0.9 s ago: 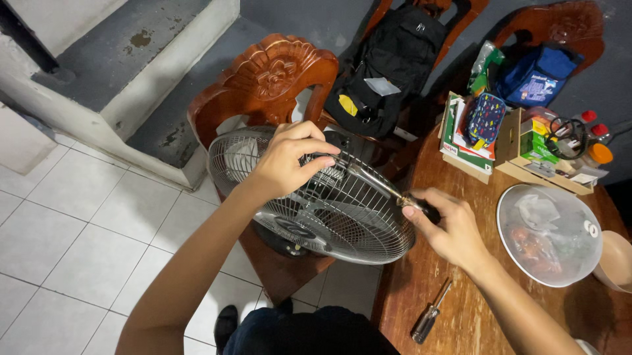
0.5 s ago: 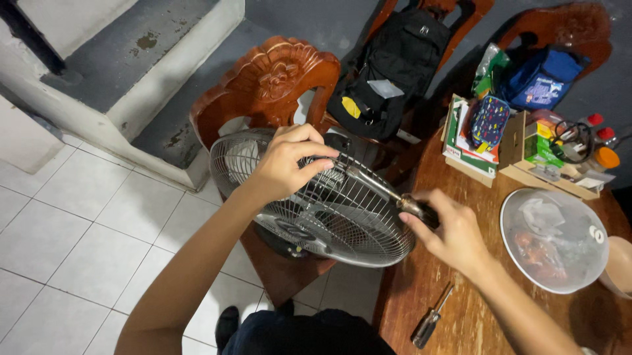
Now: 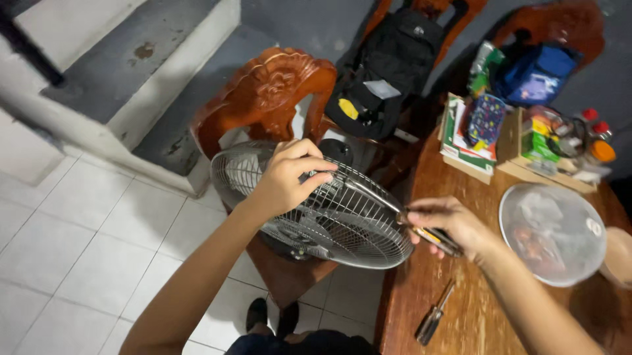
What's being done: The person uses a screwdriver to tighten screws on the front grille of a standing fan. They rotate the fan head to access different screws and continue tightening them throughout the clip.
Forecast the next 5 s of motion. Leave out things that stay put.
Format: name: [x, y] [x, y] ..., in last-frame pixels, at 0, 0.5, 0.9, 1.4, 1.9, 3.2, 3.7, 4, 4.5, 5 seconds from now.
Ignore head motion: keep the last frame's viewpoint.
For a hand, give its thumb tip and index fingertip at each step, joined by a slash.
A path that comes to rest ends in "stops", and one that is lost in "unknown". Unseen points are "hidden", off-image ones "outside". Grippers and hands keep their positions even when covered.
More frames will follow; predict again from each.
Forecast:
long screwdriver with black and yellow handle: [405, 219] [393, 204] [395, 204] [394, 204] [395, 201] [403, 207] [398, 203] [402, 213] [394, 208] [393, 204]
right hand: [408, 217]/[403, 220] [394, 220]/[399, 200] [398, 214]/[404, 200] [395, 218]/[404, 199] [396, 213]/[404, 193] [406, 206]/[398, 213] [406, 217]/[411, 200] [407, 210]/[403, 219] [403, 218]/[408, 205] [399, 216]/[408, 197]

